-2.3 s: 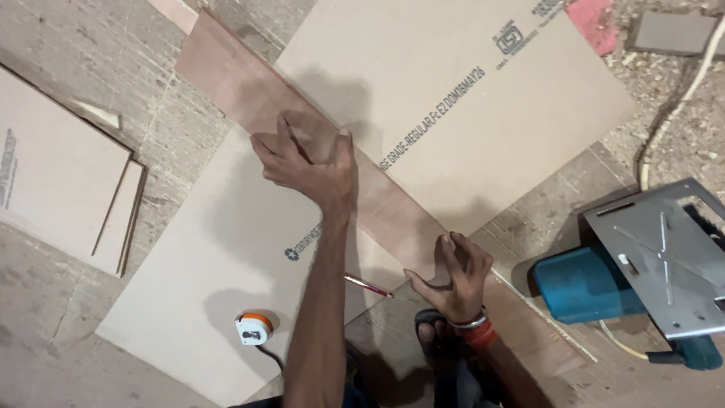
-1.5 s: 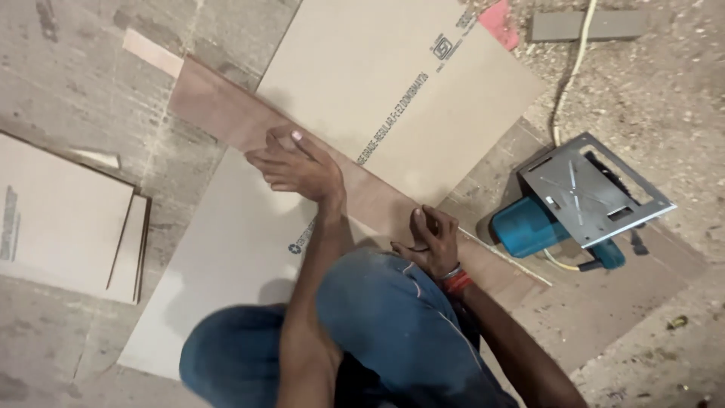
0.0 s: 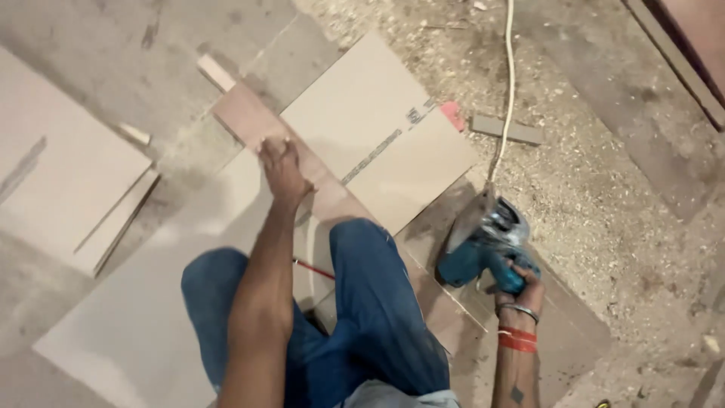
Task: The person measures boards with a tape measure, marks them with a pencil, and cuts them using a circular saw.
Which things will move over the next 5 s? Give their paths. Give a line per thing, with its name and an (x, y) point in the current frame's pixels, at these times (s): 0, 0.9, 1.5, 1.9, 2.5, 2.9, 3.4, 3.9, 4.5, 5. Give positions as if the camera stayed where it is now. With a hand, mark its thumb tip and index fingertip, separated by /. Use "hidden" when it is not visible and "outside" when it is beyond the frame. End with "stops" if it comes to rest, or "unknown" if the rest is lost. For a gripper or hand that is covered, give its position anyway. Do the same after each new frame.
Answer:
reddish plywood guide plank: (331, 202) (336, 200) (342, 201) (332, 198) (321, 200) (315, 196) (318, 198) (319, 194) (296, 196) (296, 196)
blue circular saw: (487, 244) (439, 216) (430, 204) (405, 181) (321, 124) (261, 94) (228, 73) (410, 174) (373, 383) (373, 383)
short MDF panel: hidden hidden hidden hidden hidden hidden hidden (373, 132) (373, 132) (339, 130)
left hand: (319, 191)/(288, 143) (320, 183)/(290, 134) (326, 184)/(296, 135) (318, 186)/(291, 136) (306, 181)/(288, 138) (307, 177)/(286, 134) (309, 179)/(287, 136) (307, 182)/(283, 132) (292, 120)/(281, 107) (240, 104)/(226, 87)
right hand: (525, 266)/(518, 256) (450, 249)/(449, 239) (437, 238)/(439, 223) (416, 213)/(417, 198) (358, 146)/(361, 141) (321, 105)/(324, 102) (294, 71)/(301, 61) (491, 184)/(474, 179) (474, 295)/(479, 290) (381, 202)/(380, 194)

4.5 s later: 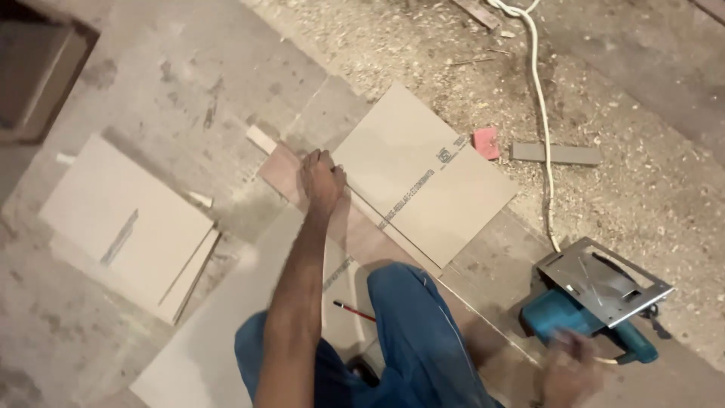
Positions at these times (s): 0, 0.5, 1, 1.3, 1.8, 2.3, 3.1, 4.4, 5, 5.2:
reddish plywood guide plank: (368, 238) (368, 238) (368, 238) (370, 281) (420, 315) (430, 391) outside stops
short MDF panel: (421, 176) (385, 175) (61, 227) (141, 276) stops
white and orange tape measure: (272, 370) (272, 370) (272, 370) (263, 390) (263, 380) (252, 372) outside (339, 365) (338, 352) (339, 352)
red pencil: (355, 311) (355, 311) (355, 311) (355, 311) (355, 311) (355, 311) (394, 235) (451, 250) (470, 221) (472, 256)
left hand: (342, 170)/(331, 159) (296, 162)/(283, 148) (170, 329)/(161, 321) (287, 380)/(261, 372) (286, 371)/(261, 363) (274, 358)/(249, 352) outside (351, 353)/(337, 339) (347, 342)/(339, 337) (349, 344)/(343, 339)
right hand: (554, 337)/(559, 332) (436, 241)/(434, 233) (208, 313)/(208, 290) (359, 259)/(371, 228) (438, 345)/(458, 304) (403, 357)/(414, 332) (399, 237)/(406, 226) (447, 250)/(447, 246) (463, 220)/(462, 213) (464, 247)/(456, 246)

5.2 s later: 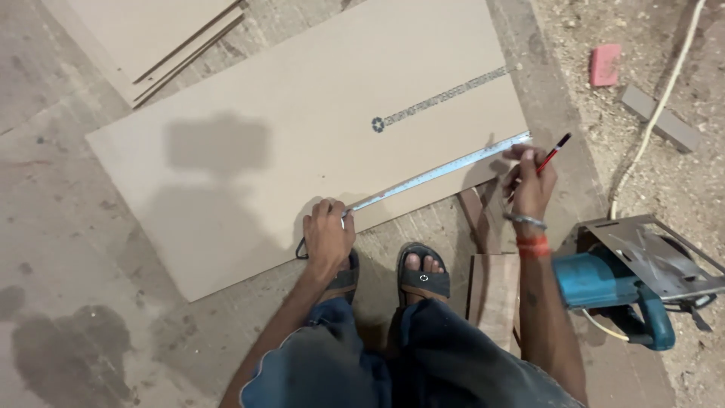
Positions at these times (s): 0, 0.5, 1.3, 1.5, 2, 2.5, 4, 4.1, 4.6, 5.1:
white and orange tape measure: (339, 218) (324, 222) (231, 151) (186, 143) outside outside outside outside outside outside
red pencil: (552, 155) (492, 166) (231, 117) (180, 159) outside outside outside outside outside outside
left hand: (351, 216)/(344, 209) (336, 218)/(333, 218) (201, 110)/(206, 118) (197, 128)/(204, 130) outside outside outside outside outside outside
right hand: (529, 155)/(516, 154) (474, 166)/(460, 163) (224, 129)/(198, 92) (188, 157)/(153, 116) outside outside outside outside outside outside

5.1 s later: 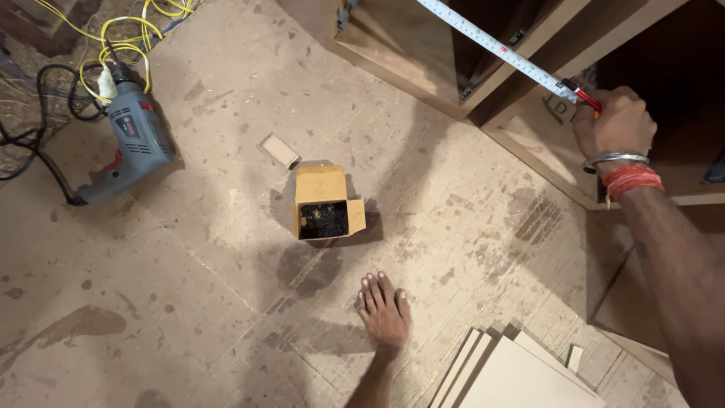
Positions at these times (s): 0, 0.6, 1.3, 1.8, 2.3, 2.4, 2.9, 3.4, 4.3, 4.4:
white and orange tape measure: (585, 102) (551, 230) outside outside outside outside outside outside outside outside
red pencil: (586, 97) (555, 230) outside outside outside outside outside outside outside outside
left hand: (403, 293)/(379, 274) (400, 297)/(378, 276) outside outside outside outside outside outside outside outside
right hand: (585, 109)/(588, 103) (551, 237)/(549, 235) outside outside outside outside outside outside outside outside

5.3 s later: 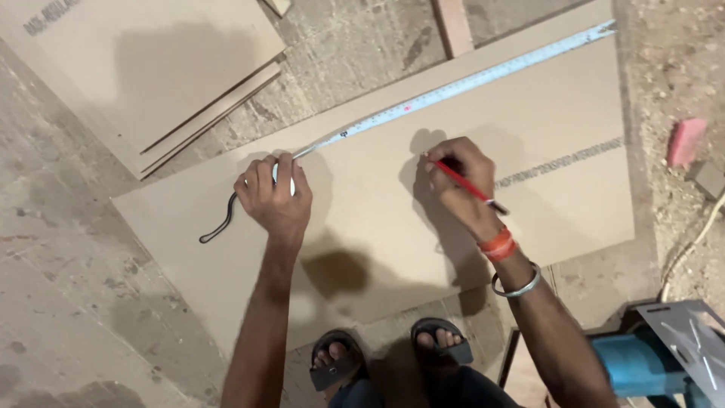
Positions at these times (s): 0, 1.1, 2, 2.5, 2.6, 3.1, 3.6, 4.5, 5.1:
white and orange tape measure: (283, 176) (285, 174) (279, 168) (330, 310) (341, 325) (359, 314) (351, 317) stops
red pencil: (464, 184) (477, 121) (499, 258) (490, 335) (486, 332) (503, 329) (477, 291) (472, 273) (474, 277)
left hand: (294, 160)/(287, 154) (298, 159)/(290, 153) (292, 158)/(284, 152) (347, 302)/(341, 297) (359, 316)/(353, 310) (371, 309)/(363, 304) (362, 309)/(353, 304) stops
right hand: (437, 163)/(435, 156) (415, 116)/(420, 112) (452, 265)/(451, 266) (460, 367)/(462, 366) (457, 364)/(461, 363) (468, 352)/(469, 349) (442, 303)/(445, 302) (435, 285)/(439, 287) (436, 285)/(440, 288)

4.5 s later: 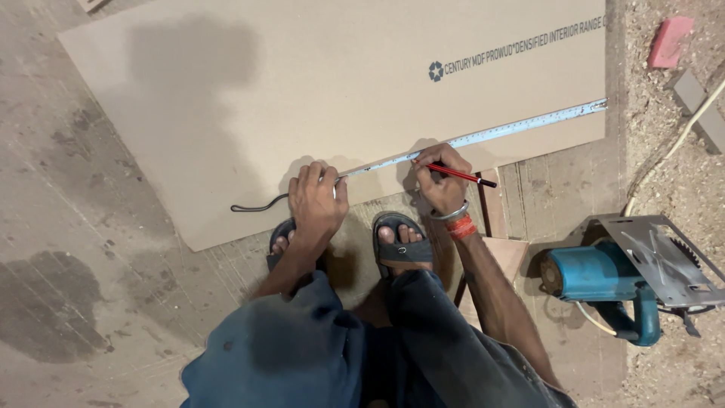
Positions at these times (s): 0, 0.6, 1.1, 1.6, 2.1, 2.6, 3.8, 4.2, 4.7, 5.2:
reddish plywood guide plank: (504, 266) (504, 266) (504, 266) (504, 266) (504, 266) (504, 266) (478, 263) (473, 274) (498, 122) (472, 126)
white and orange tape measure: (332, 187) (331, 188) (331, 187) (331, 185) (283, 140) (162, 187) (223, 156) (240, 162) (269, 171) (269, 171)
red pencil: (455, 173) (457, 177) (456, 177) (457, 172) (416, 141) (291, 117) stops
left hand: (343, 182)/(335, 177) (343, 182)/(335, 178) (343, 181)/(334, 176) (343, 178)/(334, 174) (315, 145)/(283, 119) (165, 165)/(133, 172) (228, 140)/(211, 139) (266, 122)/(226, 97) (470, 42)/outside (489, 23)/outside
right hand: (422, 162)/(425, 164) (422, 162)/(426, 165) (422, 161)/(424, 163) (424, 161)/(426, 162) (401, 188)/(411, 164) (388, 159)/(399, 140) (500, 229)/(510, 222) (498, 285)/(490, 277) (453, 218)/(525, 187) (459, 249)/(514, 227)

